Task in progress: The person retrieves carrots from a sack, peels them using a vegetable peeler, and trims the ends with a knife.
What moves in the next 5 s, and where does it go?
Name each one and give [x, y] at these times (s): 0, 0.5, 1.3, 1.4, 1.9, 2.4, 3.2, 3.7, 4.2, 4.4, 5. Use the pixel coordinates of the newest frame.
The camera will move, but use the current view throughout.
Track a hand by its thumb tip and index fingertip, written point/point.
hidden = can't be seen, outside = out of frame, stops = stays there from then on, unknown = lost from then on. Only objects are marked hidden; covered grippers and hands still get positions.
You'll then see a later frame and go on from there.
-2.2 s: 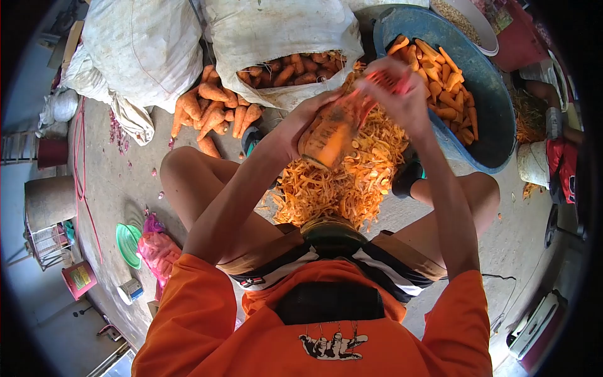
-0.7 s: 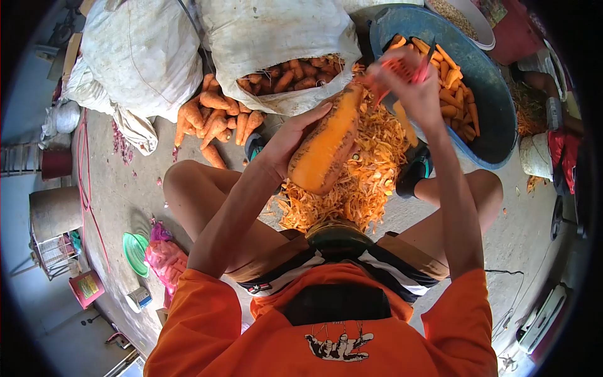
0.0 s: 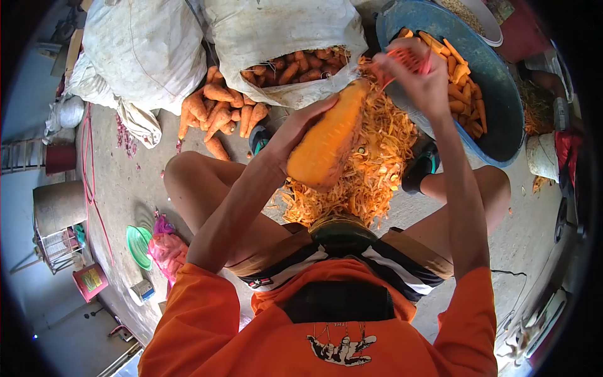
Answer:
large split carrot: [328, 138] [325, 140] [327, 139] [324, 134] [318, 128] [322, 141] [320, 136] [317, 133] [325, 142] [326, 144] [320, 138]
red vegetable peeler: [395, 66] [401, 62] [399, 64] [391, 72] [356, 116] [380, 77] [344, 142] [346, 134] [354, 128] [391, 67] [350, 132]
small pink-handled knife: [427, 61] [436, 56] [432, 56] [427, 62] [392, 105] [407, 70] [383, 133] [387, 126] [390, 118] [425, 62] [391, 122]
left hand: [332, 96]/[353, 106] [329, 94]/[353, 101] [336, 100]/[356, 89] [326, 95]/[347, 87] [318, 88]/[338, 81] [327, 100]/[341, 90] [324, 95]/[346, 94] [324, 90]/[348, 96] [329, 102]/[347, 95] [331, 98]/[353, 96] [328, 98]/[344, 93]
right hand: [377, 69]/[386, 58] [392, 52]/[398, 51] [386, 52]/[392, 47] [365, 74]/[372, 67] [346, 96]/[352, 84] [364, 69]/[367, 69] [328, 135]/[336, 117] [331, 136]/[340, 107] [337, 125]/[346, 105] [377, 62]/[383, 53] [339, 119]/[351, 105]

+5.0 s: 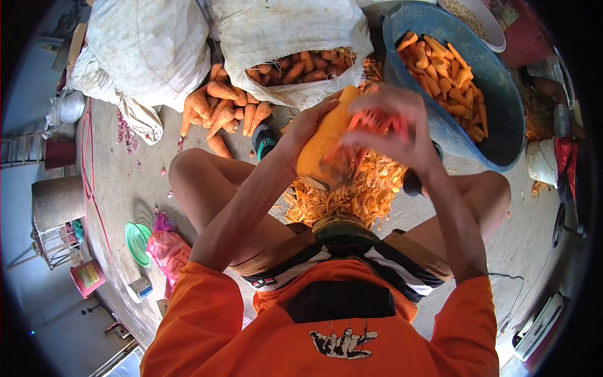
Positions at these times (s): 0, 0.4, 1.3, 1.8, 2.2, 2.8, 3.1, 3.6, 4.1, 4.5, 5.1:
large split carrot: [329, 139] [335, 152] [329, 139] [330, 145] [331, 141] [330, 141] [331, 142] [328, 145] [324, 141] [322, 143] [323, 150]
red vegetable peeler: [362, 135] [388, 90] [383, 108] [371, 118] [397, 83] [360, 142] [403, 69] [394, 87] [369, 119] [370, 118] [398, 79]
small pink-handled knife: [402, 126] [418, 80] [421, 97] [405, 108] [434, 71] [406, 136] [437, 62] [432, 77] [419, 111] [427, 111] [430, 73]
left hand: [338, 100]/[354, 95] [331, 88]/[360, 99] [338, 99]/[354, 96] [344, 97]/[355, 90] [340, 98]/[360, 105] [336, 97]/[360, 95] [335, 91]/[362, 98] [337, 98]/[358, 93] [334, 91]/[357, 91] [335, 95]/[359, 99] [335, 101]/[360, 110]
right hand: [351, 121]/[364, 108] [366, 84]/[374, 77] [363, 111]/[369, 103] [357, 100]/[366, 93] [377, 80]/[379, 76] [347, 138]/[355, 120] [383, 66]/[393, 66] [369, 85]/[376, 72] [356, 98]/[362, 86] [365, 94]/[370, 86] [383, 69]/[385, 68]

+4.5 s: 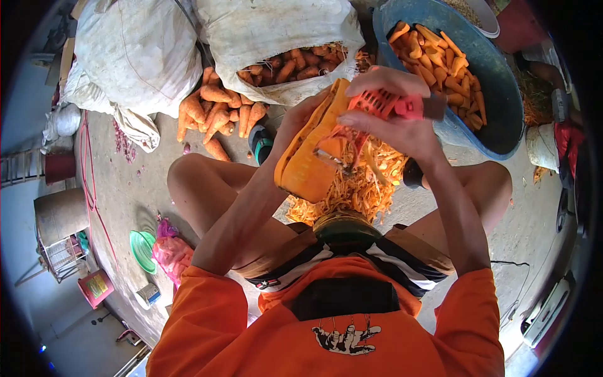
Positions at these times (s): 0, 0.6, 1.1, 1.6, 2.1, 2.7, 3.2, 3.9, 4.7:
large split carrot: [314, 145] [316, 152] [321, 150] [331, 155] [334, 144] [263, 75] [297, 89] [323, 115] [316, 102]
red vegetable peeler: [361, 119] [389, 74] [394, 67] [374, 94] [406, 80] [412, 82] [372, 127] [382, 105] [354, 146]
small pink-handled knife: [420, 107] [422, 66] [420, 58] [398, 79] [423, 61] [428, 61] [366, 92] [392, 73] [345, 106]
left hand: [325, 96]/[349, 98] [325, 101]/[351, 108] [332, 98]/[355, 106] [335, 104]/[360, 113] [349, 143]/[342, 136] [245, 78]/[206, 50] [323, 100]/[307, 77] [334, 139]/[327, 99] [326, 129]/[322, 92]
right hand: [354, 94]/[359, 85] [373, 65]/[375, 63] [378, 66]/[384, 63] [356, 93]/[365, 89] [397, 72]/[406, 70] [407, 74]/[416, 71] [360, 106]/[371, 99] [379, 88]/[391, 91] [354, 117]/[359, 106]

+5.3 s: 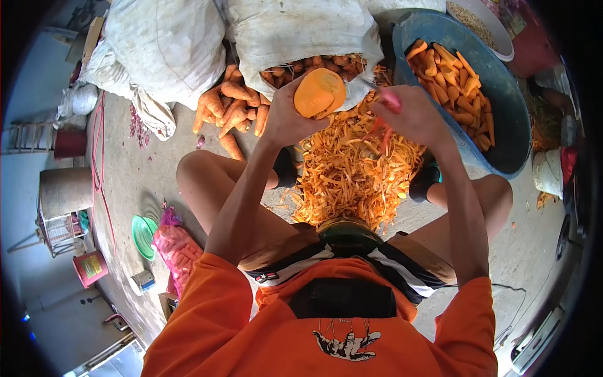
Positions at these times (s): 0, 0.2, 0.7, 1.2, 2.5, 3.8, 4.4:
large split carrot: [319, 94] [329, 96] [346, 127] [321, 108] [322, 107] [320, 104] [316, 102]
red vegetable peeler: [380, 132] [359, 149] [391, 126] [384, 112] hidden hidden hidden
small pink-handled knife: [383, 93] [354, 109] [398, 92] [387, 104] [353, 81] [344, 97] [339, 109]
left hand: [331, 117]/[326, 81] [343, 116]/[333, 80] [349, 156]/[352, 111] [300, 70]/[332, 77] [295, 64]/[330, 74] [304, 56]/[333, 70] [292, 50]/[327, 67]
right hand: [378, 107]/[389, 107] [357, 121]/[363, 119] [394, 109]/[407, 113] [378, 104]/[393, 95] [334, 143]/[359, 89] [333, 166]/[351, 103] [320, 165]/[347, 116]

